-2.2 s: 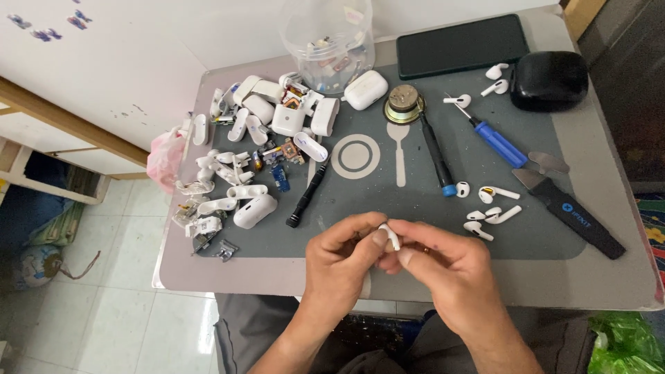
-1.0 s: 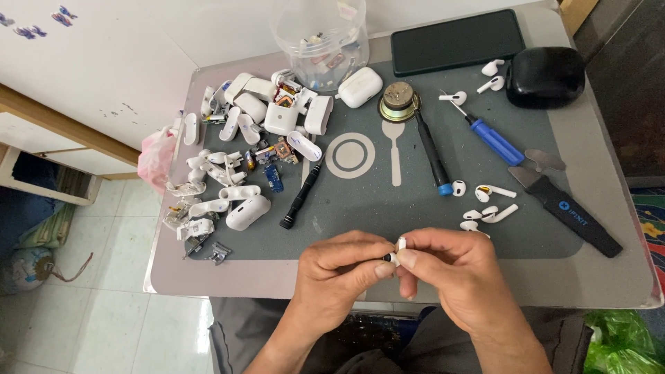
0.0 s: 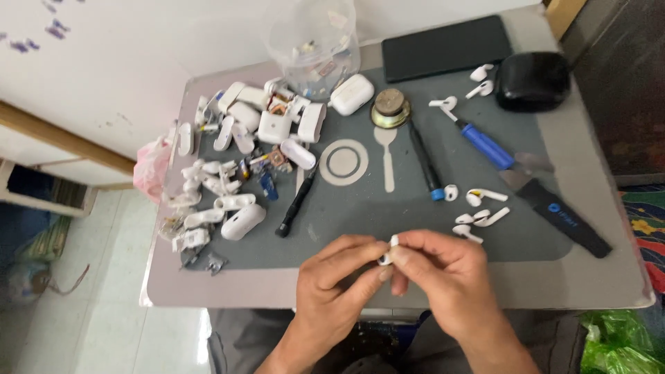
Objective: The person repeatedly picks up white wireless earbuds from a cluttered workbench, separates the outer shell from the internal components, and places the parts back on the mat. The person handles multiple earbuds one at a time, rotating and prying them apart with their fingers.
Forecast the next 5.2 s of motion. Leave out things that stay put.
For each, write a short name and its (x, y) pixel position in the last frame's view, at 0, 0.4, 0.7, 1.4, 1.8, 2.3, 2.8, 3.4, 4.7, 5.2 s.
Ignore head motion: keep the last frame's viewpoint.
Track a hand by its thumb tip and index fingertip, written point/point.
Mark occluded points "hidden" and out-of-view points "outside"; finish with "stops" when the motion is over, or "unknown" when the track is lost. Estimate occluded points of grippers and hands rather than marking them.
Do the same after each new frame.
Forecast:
white wireless earbud: (389, 252) (352, 226) (450, 137) (453, 112) stops
white wireless earbud: (467, 219) (467, 219) (467, 219) (468, 216) (453, 210) (363, 249) (374, 252) stops
white wireless earbud: (465, 232) (465, 232) (465, 232) (474, 234) (429, 243) stops
left hand: (387, 267)/(390, 249) (361, 243)/(364, 233) (446, 151)/(456, 143) (470, 242)/(483, 228) (458, 216)/(464, 207) (370, 253)/(361, 260) (367, 259)/(370, 237) (366, 262)/(368, 250) (360, 264)/(371, 237) (362, 261)/(370, 238)
right hand: (394, 253)/(387, 255) (381, 254)/(386, 282) (385, 257)/(390, 287) (395, 354)/(410, 372) (375, 353)/(386, 353) (375, 265)/(369, 246) (381, 255)/(378, 249) (383, 264)/(381, 253) stops

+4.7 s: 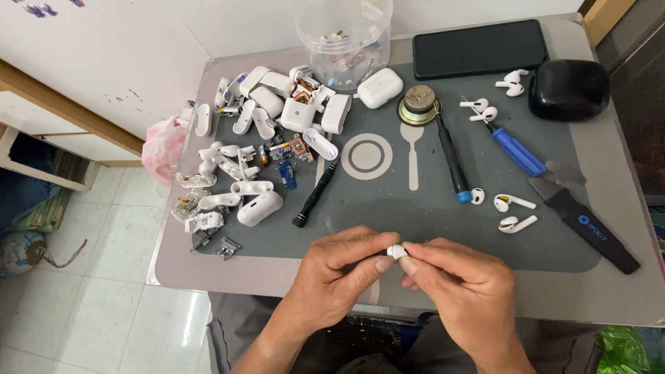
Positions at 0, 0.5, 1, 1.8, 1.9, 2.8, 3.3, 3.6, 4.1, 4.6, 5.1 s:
white wireless earbud: (396, 251) (397, 251) (397, 252) (396, 240) (399, 245) (412, 251) (412, 252) (409, 250) (413, 251) (412, 252) (414, 258)
left hand: (387, 263)/(399, 236) (387, 259)/(398, 236) (388, 260)/(400, 237) (388, 227)/(401, 229) (393, 231)/(402, 242) (411, 266)/(415, 246) (417, 265)/(419, 255) (410, 265)/(414, 247) (414, 268)/(419, 247) (407, 268)/(413, 247) (412, 273)/(419, 251)
right hand: (401, 263)/(400, 251) (403, 262)/(401, 250) (402, 264)/(401, 253) (401, 268)/(399, 240) (404, 263)/(402, 241) (422, 258)/(415, 253) (420, 258)/(413, 253) (420, 257)/(416, 256) (424, 256)/(415, 248) (421, 256)/(415, 250) (427, 260)/(415, 255)

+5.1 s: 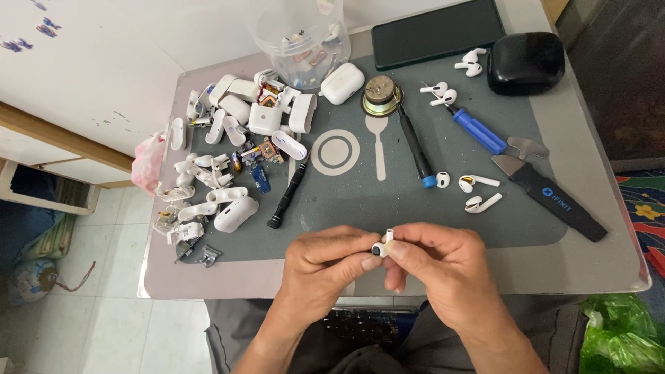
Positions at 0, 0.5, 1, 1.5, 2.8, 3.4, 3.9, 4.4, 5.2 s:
white wireless earbud: (382, 246) (382, 237) (376, 240) (361, 202) (466, 91) stops
white wireless earbud: (474, 183) (474, 183) (474, 183) (474, 183) (477, 175) (422, 205) (373, 230) (374, 233) (370, 239)
left hand: (376, 261)/(381, 239) (378, 245)/(380, 230) (367, 237)/(372, 239) (367, 218)/(367, 209) (463, 183)/(459, 185) (367, 236)/(390, 237) (366, 239)/(365, 229) (370, 249)/(367, 226) (367, 252)/(367, 229)
right hand: (392, 247)/(381, 243) (389, 241)/(383, 246) (387, 237)/(378, 217) (399, 222)/(384, 205) (365, 269)/(373, 285) (388, 232)/(376, 225) (383, 244)/(379, 230) (384, 244)/(378, 233) (381, 253)/(378, 242)

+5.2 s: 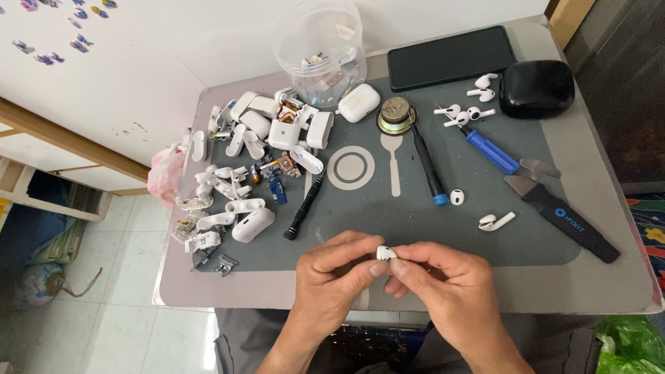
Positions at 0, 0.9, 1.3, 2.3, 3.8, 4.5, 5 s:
right hand: (395, 268)/(392, 256) (392, 272)/(388, 263) (395, 270)/(390, 260) (395, 268)/(387, 270) (398, 273)/(390, 271) (395, 273)/(389, 268) (393, 271)/(385, 267)

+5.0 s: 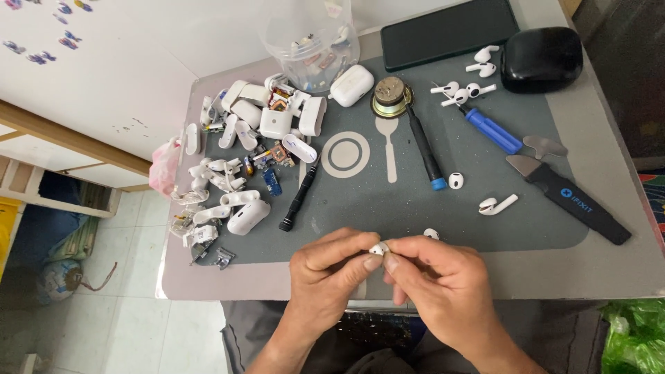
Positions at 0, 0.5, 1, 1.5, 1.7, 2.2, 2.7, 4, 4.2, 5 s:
left hand: (380, 260)/(380, 238) (380, 264)/(380, 241) (377, 259)/(378, 238) (376, 259)/(379, 238) (378, 261)/(378, 238) (378, 254)/(379, 234) (374, 241)/(380, 230) (372, 265)/(366, 230) (380, 259)/(378, 235) (378, 258)/(371, 240)
right hand: (388, 261)/(380, 257) (391, 261)/(384, 257) (389, 261)/(382, 255) (388, 258)/(384, 246) (390, 259)/(383, 255) (387, 251)/(379, 245) (385, 246)/(376, 251) (382, 251)/(376, 247) (391, 250)/(383, 240) (394, 253)/(389, 240)

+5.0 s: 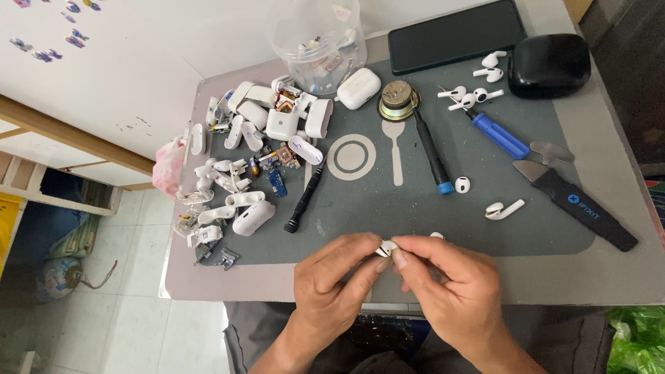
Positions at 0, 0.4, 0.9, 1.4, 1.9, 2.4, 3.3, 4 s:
white wireless earbud: (387, 248) (392, 247) (396, 245) (396, 241) (395, 235) (394, 239) (388, 238) (468, 99)
left hand: (384, 261)/(377, 243) (392, 260)/(391, 235) (391, 252)/(397, 238) (392, 238)/(394, 273) (386, 234)/(396, 227) (390, 249)/(396, 231) (382, 247)/(383, 229) (454, 123)/(459, 92)
right hand: (399, 256)/(394, 243) (405, 254)/(398, 248) (408, 253)/(410, 244) (407, 248)/(407, 241) (402, 251)/(395, 230) (408, 249)/(392, 240) (399, 255)/(393, 239) (386, 275)/(383, 276)

